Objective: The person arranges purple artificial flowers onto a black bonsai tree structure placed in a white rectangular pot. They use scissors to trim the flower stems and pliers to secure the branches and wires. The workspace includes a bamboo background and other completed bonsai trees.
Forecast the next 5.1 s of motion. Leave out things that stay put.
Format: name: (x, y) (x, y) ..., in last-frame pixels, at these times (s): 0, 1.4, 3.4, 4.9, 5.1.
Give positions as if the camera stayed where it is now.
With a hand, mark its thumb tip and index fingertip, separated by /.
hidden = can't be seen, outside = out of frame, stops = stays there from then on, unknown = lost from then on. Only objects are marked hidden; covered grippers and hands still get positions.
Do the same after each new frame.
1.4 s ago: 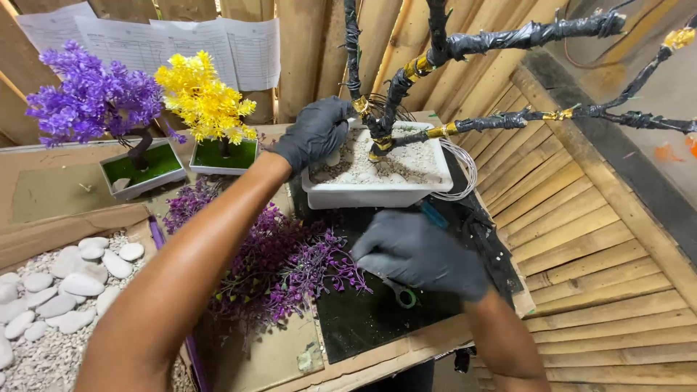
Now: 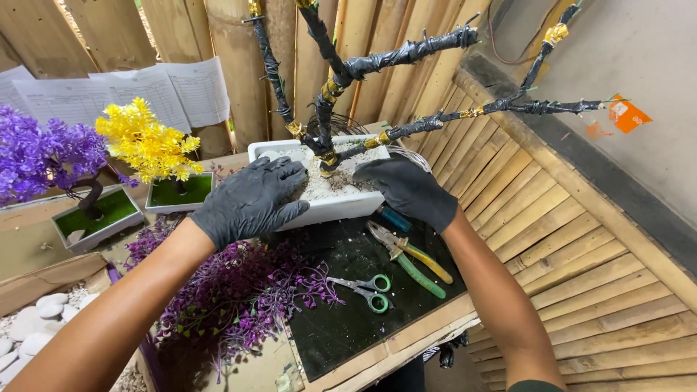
purple flower sprig: hidden (315, 281) (306, 215) (308, 174) (310, 173)
left hand: (310, 206)/(308, 175) (281, 308)/(313, 290) (311, 208)/(308, 212) (309, 178)/(304, 180) (312, 177)/(306, 180)
right hand: (368, 181)/(354, 171) (330, 313)/(341, 293) (357, 196)/(362, 190) (326, 175)/(338, 167) (326, 173)/(339, 166)

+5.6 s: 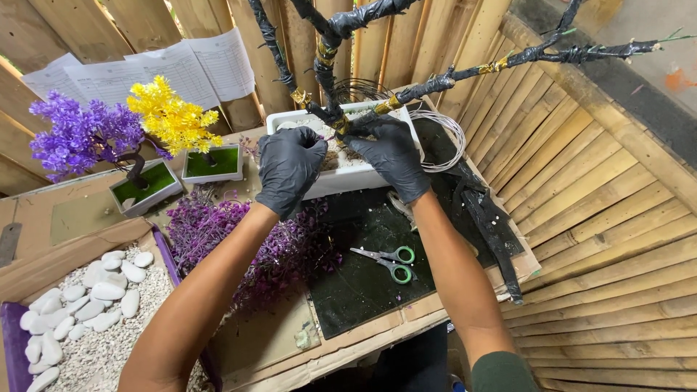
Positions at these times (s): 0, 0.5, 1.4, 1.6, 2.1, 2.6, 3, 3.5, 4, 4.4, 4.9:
purple flower sprig: (322, 140) (328, 141) (327, 171) (327, 171) (327, 171) (326, 177) (318, 177) (312, 178) (310, 168) stops
left hand: (326, 145)/(321, 148) (329, 141)/(326, 143) (303, 143)/(302, 138) (291, 163)/(291, 154) (305, 163)/(301, 149) (338, 150)/(331, 139) (332, 143)/(329, 132) (328, 137)/(326, 131) (315, 152)/(311, 136) (273, 257)/(274, 235) (277, 260)/(271, 246)
right hand: (335, 137)/(350, 130) (338, 140)/(349, 129) (345, 142)/(351, 130) (349, 141)/(356, 128) (348, 145)/(355, 132) (335, 140)/(345, 131) (340, 138)/(346, 132) (345, 136)/(351, 134) (359, 143)/(363, 132) (320, 235)/(319, 229) (333, 233)/(341, 227)

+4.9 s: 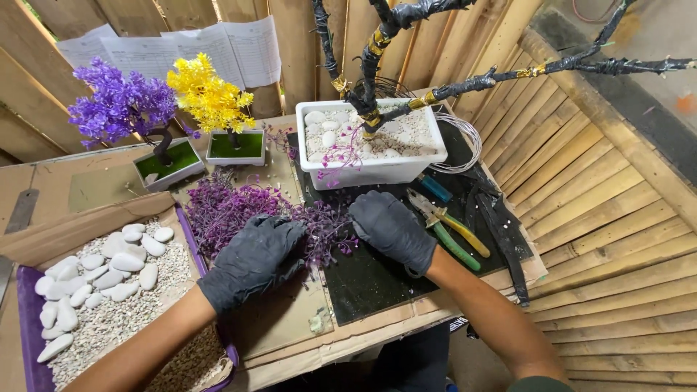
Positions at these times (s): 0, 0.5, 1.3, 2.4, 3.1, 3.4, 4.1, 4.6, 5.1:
purple flower sprig: (335, 223) (381, 202) (352, 218) (438, 181) (401, 145) (399, 148) (398, 147) (414, 155) (414, 155)
left hand: (299, 244)/(294, 230) (295, 266)/(298, 237) (354, 230)/(356, 217) (346, 142)/(342, 117) (354, 129)/(355, 126) (358, 130)/(359, 122) (357, 132)/(360, 121) (306, 160)/(307, 155) (317, 245)/(310, 227)
right hand: (355, 223)/(364, 219) (413, 219)/(420, 208) (380, 250)/(386, 238) (428, 157)/(428, 140) (396, 127)/(394, 128) (392, 132)/(390, 128) (389, 128)/(388, 131) (432, 166)/(433, 159) (337, 265)/(344, 254)

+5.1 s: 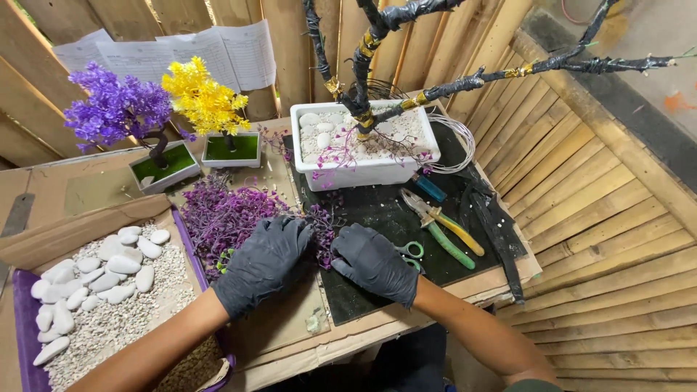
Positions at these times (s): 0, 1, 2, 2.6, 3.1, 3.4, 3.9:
purple flower sprig: (322, 234) (340, 260) (329, 284) (355, 279) (381, 227) (385, 214) (471, 154)
left hand: (315, 245)/(307, 227) (311, 267)/(310, 250) (295, 303)/(298, 292) (300, 289)/(299, 288) (341, 266)/(340, 261) (353, 241)/(350, 237) (336, 131)/(338, 119)
right hand: (334, 264)/(341, 253) (368, 261)/(368, 261) (375, 295)/(379, 294) (403, 305)/(375, 255) (359, 239)/(359, 238) (367, 216)/(377, 202) (402, 128)/(409, 129)

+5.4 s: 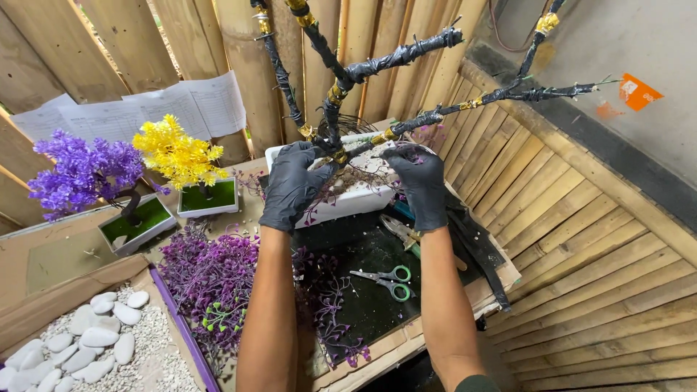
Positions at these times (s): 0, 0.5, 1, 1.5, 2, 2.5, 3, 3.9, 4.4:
purple flower sprig: (414, 144) (406, 144) (410, 141) (405, 143) (403, 146) (401, 157) stops
purple flower sprig: hidden hidden hidden hidden hidden hidden (325, 274) (332, 271) (353, 241)
left hand: (332, 167)/(327, 152) (331, 167)/(324, 155) (333, 166)/(325, 152) (334, 166)/(325, 153) (336, 164)/(327, 152) (324, 162)/(319, 154) (286, 158)/(284, 146) (314, 206)/(315, 167) (324, 210)/(321, 178)
right hand: (376, 153)/(383, 150) (383, 158)/(387, 155) (374, 148)/(380, 145) (364, 153)/(372, 150) (363, 158)/(374, 160) (425, 173)/(446, 151) (345, 317)/(332, 294) (341, 271)/(337, 258) (364, 228)/(361, 217)

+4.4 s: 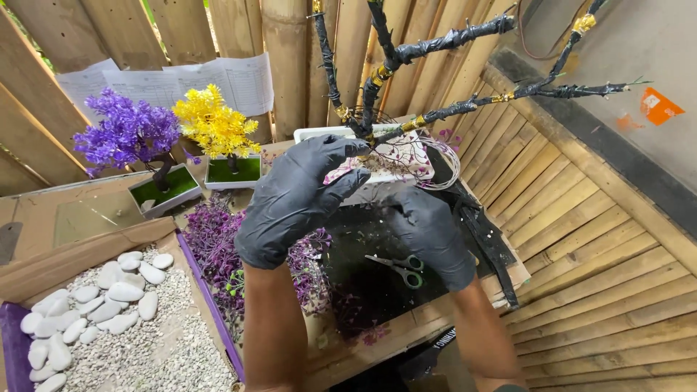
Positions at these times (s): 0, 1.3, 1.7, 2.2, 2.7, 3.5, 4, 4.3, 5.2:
purple flower sprig: (381, 216) (420, 146) (373, 95) (285, 94) (293, 88) (288, 98) (305, 109) (307, 107) (292, 101)
left hand: (363, 177)/(363, 147) (368, 157)/(372, 145) (348, 141)/(350, 132) (328, 121)/(326, 120) (332, 117)/(328, 114) (330, 117)/(323, 118) (350, 124)/(341, 127) (352, 126)/(345, 125) (340, 114)/(334, 125)
right hand: (390, 206)/(388, 195) (374, 144)/(386, 143) (368, 147)/(378, 108) (381, 125)/(391, 98) (365, 124)/(365, 106) (371, 134)/(373, 109) (360, 139)/(368, 125) (354, 137)/(368, 128) (358, 142)/(373, 128)

